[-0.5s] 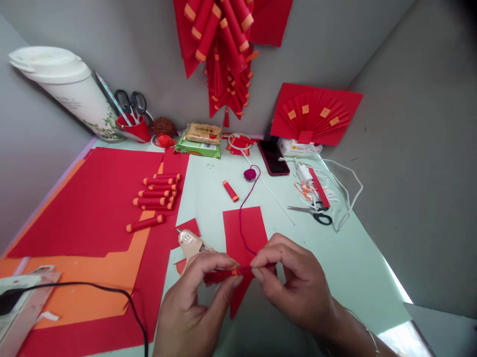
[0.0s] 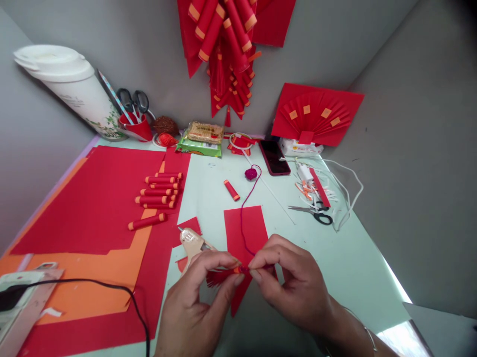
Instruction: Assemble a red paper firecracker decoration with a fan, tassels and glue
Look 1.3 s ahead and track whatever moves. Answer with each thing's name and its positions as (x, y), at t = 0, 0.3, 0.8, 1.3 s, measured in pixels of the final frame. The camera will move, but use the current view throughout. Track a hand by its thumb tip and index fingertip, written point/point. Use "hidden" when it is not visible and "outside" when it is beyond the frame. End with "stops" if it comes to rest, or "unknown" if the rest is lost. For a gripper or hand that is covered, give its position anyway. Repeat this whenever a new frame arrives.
left hand: (233, 274)/(232, 267) (233, 272)/(235, 267) (238, 271)/(243, 269) (237, 272)/(243, 268)

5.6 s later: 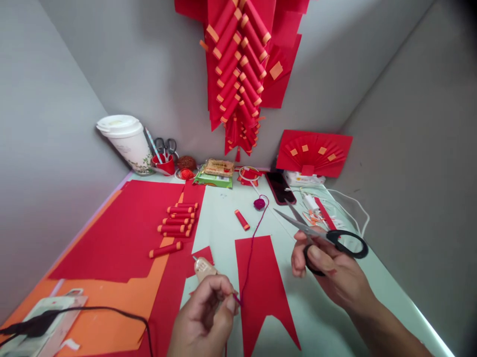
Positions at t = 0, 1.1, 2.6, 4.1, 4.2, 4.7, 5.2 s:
black-handled scissors: (319, 239) (294, 276) (298, 278) (290, 272) (293, 271) (302, 271) (300, 271)
red paper tassel with orange band: hidden hidden (240, 304) (233, 309) (231, 309) hidden hidden
right hand: (311, 247)/(297, 239) (283, 283)/(272, 282) (289, 284)/(279, 284) (296, 271)/(279, 271) (297, 266)/(282, 269) (303, 271)/(289, 270) (298, 272)/(285, 272)

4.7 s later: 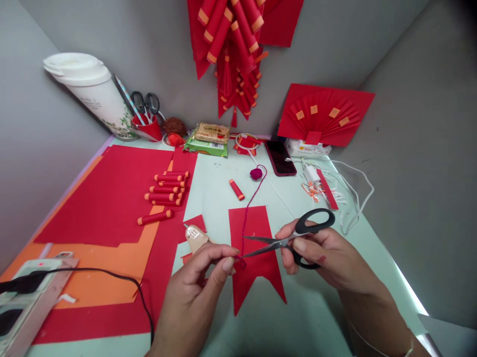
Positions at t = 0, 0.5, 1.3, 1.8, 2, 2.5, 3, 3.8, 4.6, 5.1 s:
black-handled scissors: (292, 240) (290, 240) (291, 240) (289, 240) (290, 241) (289, 241) (289, 243) (288, 245) (286, 248) (297, 245)
left hand: (232, 257)/(237, 256) (230, 258)/(236, 255) (231, 258)/(237, 257) (231, 260)/(236, 258) (232, 260)/(236, 259) (231, 260)/(235, 259) (233, 261)/(239, 259) (238, 263)/(246, 256) (242, 266)/(249, 260) (240, 263)/(245, 260)
right hand: (293, 240)/(279, 239) (287, 241)/(274, 241) (288, 240)/(274, 240) (287, 241)/(275, 240) (290, 242)/(277, 241) (286, 243)/(273, 241) (284, 243)/(274, 242) (282, 249)/(272, 248) (280, 252)/(268, 247) (292, 247)/(281, 243)

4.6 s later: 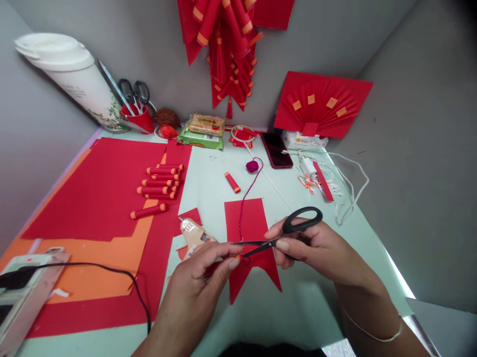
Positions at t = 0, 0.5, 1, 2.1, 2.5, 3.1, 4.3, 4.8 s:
black-handled scissors: (280, 239) (290, 236) (289, 237) (285, 248) (285, 248) (283, 243) (289, 236) (287, 235)
red paper tassel with orange band: (221, 265) (224, 262) (219, 267) (216, 267) (217, 268) (223, 265) (225, 255) (224, 258)
left hand: (236, 257)/(243, 252) (234, 255)/(239, 252) (227, 246)/(229, 245) (221, 243)/(223, 242) (223, 244)/(225, 242) (236, 258)/(241, 255) (228, 247)/(230, 244) (229, 248)/(232, 245)
right hand: (274, 243)/(263, 238) (286, 238)/(275, 235) (280, 241)/(270, 236) (270, 256)/(260, 245) (270, 256)/(259, 246) (277, 248)/(268, 247) (279, 239)/(271, 240) (277, 240)/(268, 236)

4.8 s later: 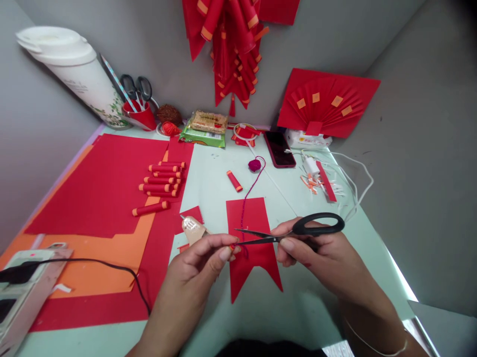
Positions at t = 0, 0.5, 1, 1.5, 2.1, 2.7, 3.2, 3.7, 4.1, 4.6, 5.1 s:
black-handled scissors: (291, 235) (292, 236) (290, 236) (289, 238) (281, 235) (278, 237) (279, 238) (291, 233) (288, 234) (288, 233) (283, 234)
left hand: (232, 247)/(234, 244) (230, 246)/(232, 242) (230, 247)/(233, 243) (235, 247)/(237, 243) (237, 255)/(241, 250) (236, 255)/(244, 250) (234, 255)/(243, 253) (232, 249)/(237, 246) (232, 249)/(235, 246) (234, 251)/(238, 246) (236, 254)/(243, 249)
right hand: (280, 240)/(271, 236) (282, 241)/(272, 237) (280, 241)/(270, 238) (279, 243)/(269, 242) (276, 238)/(283, 263) (272, 241)/(278, 264) (274, 242)/(276, 262) (282, 240)/(278, 254) (279, 239)/(270, 242) (277, 240)/(269, 239) (275, 242)/(275, 258)

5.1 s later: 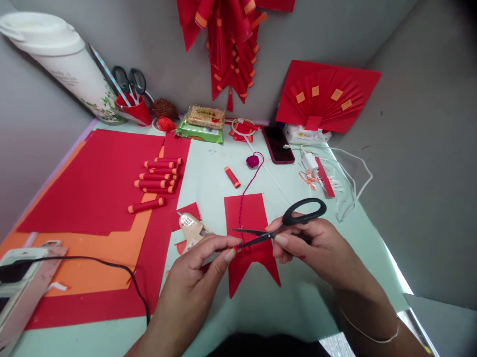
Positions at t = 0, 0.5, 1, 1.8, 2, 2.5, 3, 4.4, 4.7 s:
left hand: (233, 250)/(240, 245) (234, 248)/(239, 247) (234, 246)/(238, 245) (233, 246)/(237, 243) (234, 245)/(238, 244) (236, 247)/(240, 244) (236, 248)/(242, 245) (240, 253)/(243, 252) (243, 258)/(245, 253)
right hand: (273, 237)/(272, 254) (279, 234)/(279, 252) (277, 233)/(277, 252) (279, 234)/(274, 244) (277, 233)/(274, 243) (276, 235)/(276, 255) (276, 237)/(273, 253) (272, 236)/(276, 256) (271, 237)/(272, 247)

